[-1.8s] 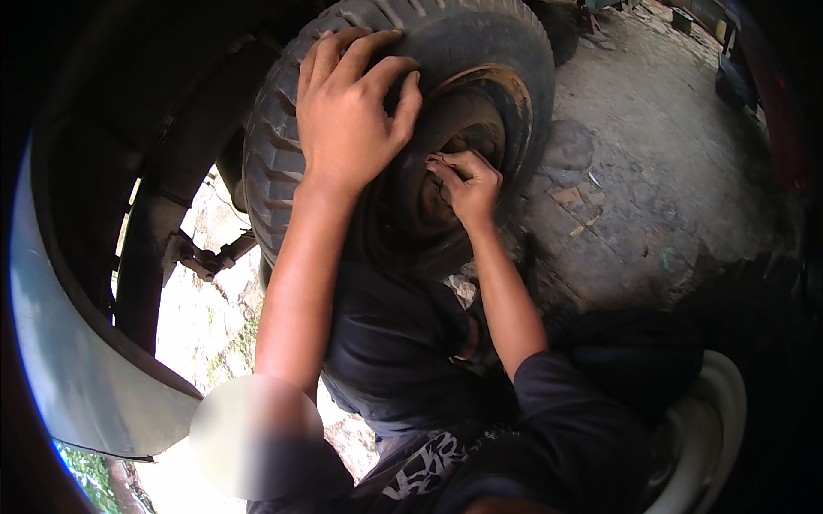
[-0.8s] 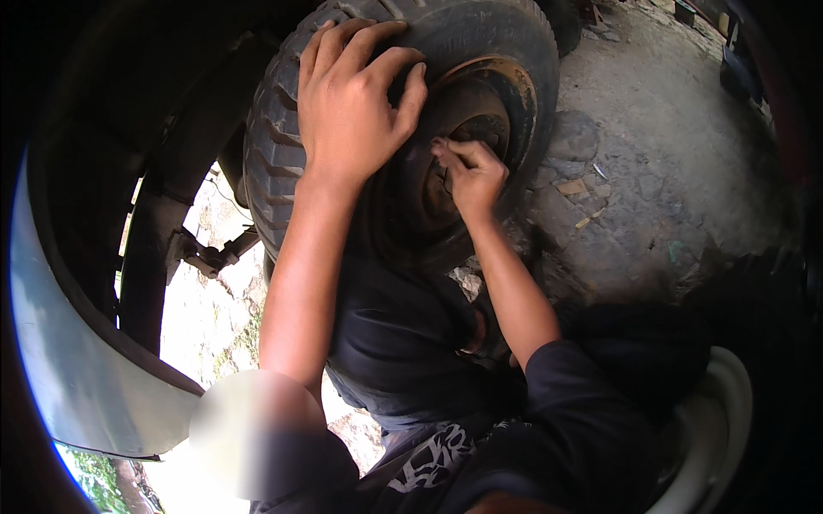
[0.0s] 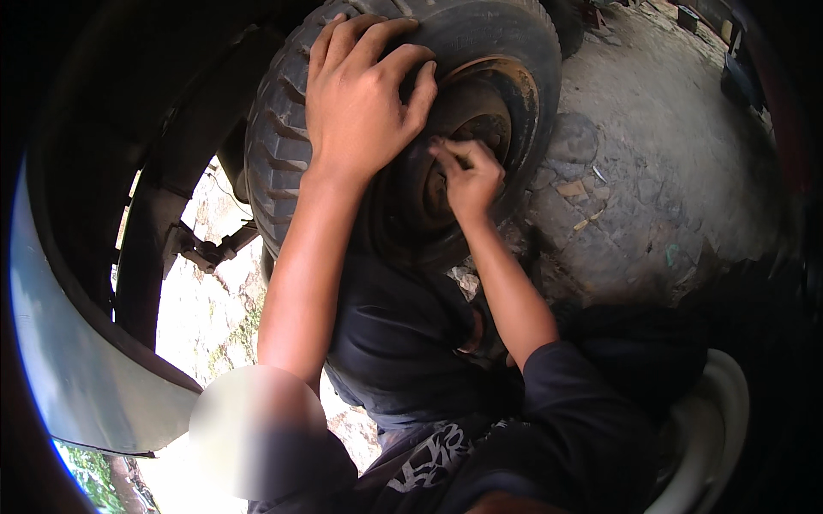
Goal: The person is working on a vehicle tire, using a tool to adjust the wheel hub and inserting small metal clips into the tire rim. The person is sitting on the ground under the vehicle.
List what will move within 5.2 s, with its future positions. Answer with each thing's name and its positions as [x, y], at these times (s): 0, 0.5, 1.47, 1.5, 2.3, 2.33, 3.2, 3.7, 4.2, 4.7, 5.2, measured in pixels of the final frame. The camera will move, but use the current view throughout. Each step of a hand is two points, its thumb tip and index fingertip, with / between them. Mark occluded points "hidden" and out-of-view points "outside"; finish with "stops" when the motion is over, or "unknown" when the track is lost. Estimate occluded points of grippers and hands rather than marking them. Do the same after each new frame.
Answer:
folded piece of reddish-brown sandpaper: [436, 141] [433, 155] [430, 157] [431, 156] [432, 141] [435, 136] hidden hidden hidden hidden hidden
left hand: [425, 72]/[421, 57] [424, 71]/[423, 58] [431, 74]/[433, 59] [431, 75]/[434, 60] [438, 70]/[435, 56] [438, 69]/[435, 56] [454, 78]/[449, 59] [460, 77]/[451, 58] [465, 79]/[458, 56] [513, 209]/[493, 183] [528, 160]/[507, 138]
right hand: [436, 143]/[447, 142] [433, 152]/[440, 152] [428, 161]/[437, 159] [427, 159]/[437, 156] [429, 143]/[438, 138] [433, 136]/[442, 131] [458, 120]/[466, 112] [469, 118]/[476, 99] [466, 107]/[477, 95] [451, 110]/[458, 105] [459, 101]/[467, 96]

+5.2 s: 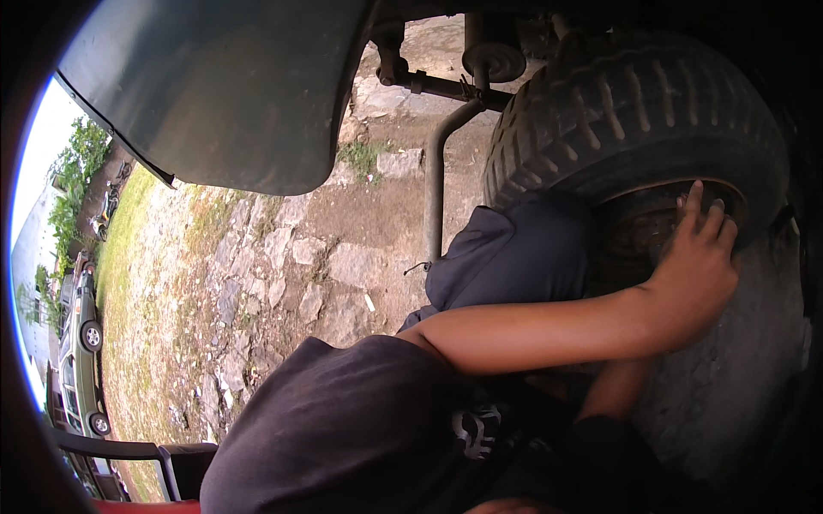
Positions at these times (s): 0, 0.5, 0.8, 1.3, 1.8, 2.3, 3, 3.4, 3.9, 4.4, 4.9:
folded piece of reddish-brown sandpaper: hidden hidden hidden hidden hidden [710, 197] [686, 177] [672, 177] [698, 182] [687, 203] [712, 197]
left hand: [717, 286]/[719, 260] [735, 310]/[743, 283] [736, 260]/[745, 235] [694, 235]/[715, 212] [693, 218]/[692, 177] [657, 253]/[664, 221] [639, 249]/[640, 227] [634, 244]/[635, 223] [629, 245]/[637, 230] [656, 215]/[668, 193] [688, 173]/[704, 175]
right hand: [694, 191]/[699, 193] [692, 197]/[696, 197] [685, 198]/[688, 198] [692, 210]/[701, 202] [684, 204]/[691, 202] [704, 196]/[709, 196] [693, 181]/[699, 181] [677, 181]/[684, 178] [691, 184]/[697, 183] [690, 207]/[692, 195] [713, 195]/[716, 189]

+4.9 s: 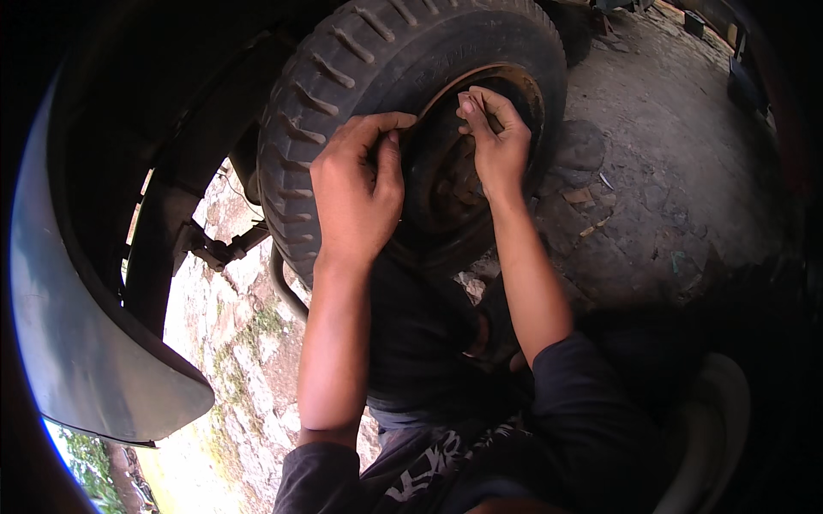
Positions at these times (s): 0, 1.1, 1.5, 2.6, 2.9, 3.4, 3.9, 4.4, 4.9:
folded piece of reddish-brown sandpaper: [469, 100] [484, 70] [460, 92] [444, 113] [441, 110] [422, 129] [418, 135] [453, 126] [428, 149]
left hand: [389, 137]/[405, 119] [385, 58]/[338, 18] [371, 91]/[323, 37] [370, 95]/[323, 40] [370, 96]/[323, 41] [377, 120]/[324, 48] [378, 135]/[325, 49] [387, 134]/[360, 60] [410, 162]/[411, 129]
right hand: [465, 99]/[468, 90] [469, 68]/[473, 52] [456, 95]/[460, 81] [454, 105]/[453, 101] [451, 107]/[447, 100] [427, 138]/[421, 132] [429, 148]/[420, 146] [441, 137]/[440, 117] [433, 153]/[423, 142]

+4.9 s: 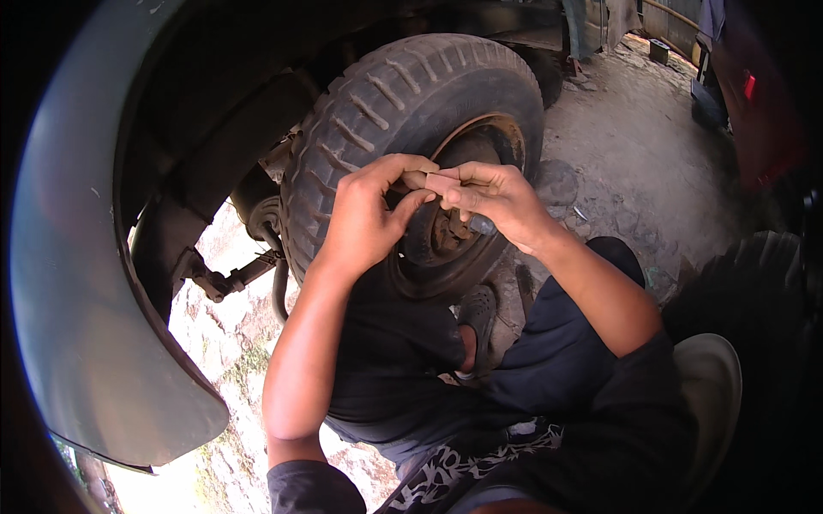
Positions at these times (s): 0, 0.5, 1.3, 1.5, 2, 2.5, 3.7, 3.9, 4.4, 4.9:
folded piece of reddish-brown sandpaper: [441, 184] [439, 163] [488, 132] [470, 131] [460, 142] [449, 151] [447, 156] [448, 155] [441, 156] [441, 157]
left hand: [426, 194]/[429, 166] [431, 182]/[427, 146] [425, 163]/[422, 152] [382, 148]/[383, 137] [397, 163]/[400, 151] [398, 165]/[401, 152] [410, 187]/[418, 176] stops
right hand: [446, 187]/[434, 179] [450, 170]/[438, 170] [489, 122]/[483, 119] [471, 125]/[470, 124] [449, 135]/[449, 131] [438, 145]/[439, 139] [459, 152]/[445, 144] [459, 153]/[444, 146] [448, 160]/[435, 154] [445, 161]/[433, 152]

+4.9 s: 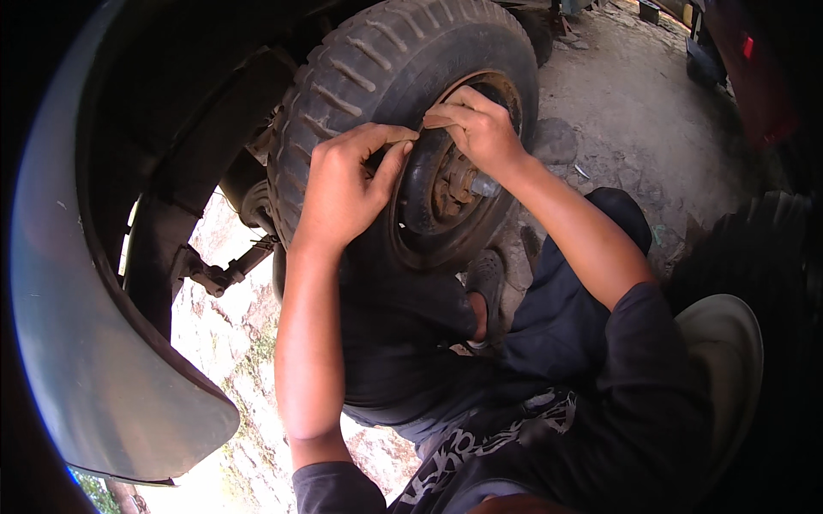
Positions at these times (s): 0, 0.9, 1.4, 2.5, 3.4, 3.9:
folded piece of reddish-brown sandpaper: [436, 120] [436, 127] [453, 95] [452, 112] [446, 120] [440, 128]
right hand: [440, 124]/[427, 115] [433, 126]/[429, 119] [443, 100]/[446, 93] [430, 114]/[436, 104] [421, 123]/[429, 117] [417, 132]/[427, 126]

